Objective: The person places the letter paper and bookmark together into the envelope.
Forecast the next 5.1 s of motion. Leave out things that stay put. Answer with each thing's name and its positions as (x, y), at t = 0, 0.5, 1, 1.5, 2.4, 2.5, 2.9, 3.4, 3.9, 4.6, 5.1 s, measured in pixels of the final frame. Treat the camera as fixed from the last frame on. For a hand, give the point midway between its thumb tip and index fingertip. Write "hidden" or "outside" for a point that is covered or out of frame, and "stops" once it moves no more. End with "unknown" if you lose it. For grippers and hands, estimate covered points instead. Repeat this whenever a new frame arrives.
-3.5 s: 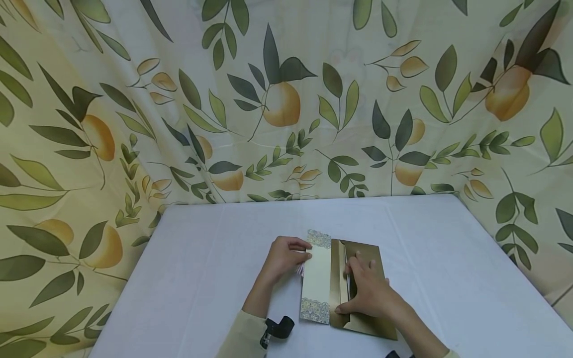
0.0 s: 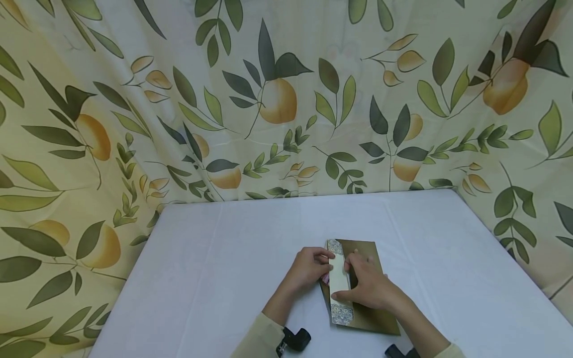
left hand: (343, 263) (344, 268) (351, 269) (350, 270) (349, 259) (349, 259) (351, 261) (352, 267) (348, 271) (335, 261) (330, 263)
right hand: (350, 281) (350, 281) (350, 279) (349, 282) (350, 283) (349, 282) (349, 283) (351, 279) (357, 273) (360, 273) (363, 276)

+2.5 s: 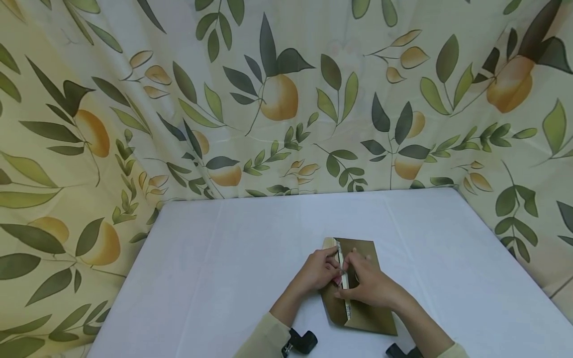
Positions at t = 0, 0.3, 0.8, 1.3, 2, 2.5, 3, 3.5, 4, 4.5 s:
left hand: (350, 258) (352, 259) (352, 266) (349, 269) (336, 260) (330, 262) (332, 265) (347, 260) (358, 272) unknown
right hand: (350, 281) (350, 282) (352, 278) (358, 272) (360, 272) (364, 274) (364, 274) (365, 273) (369, 273) unknown

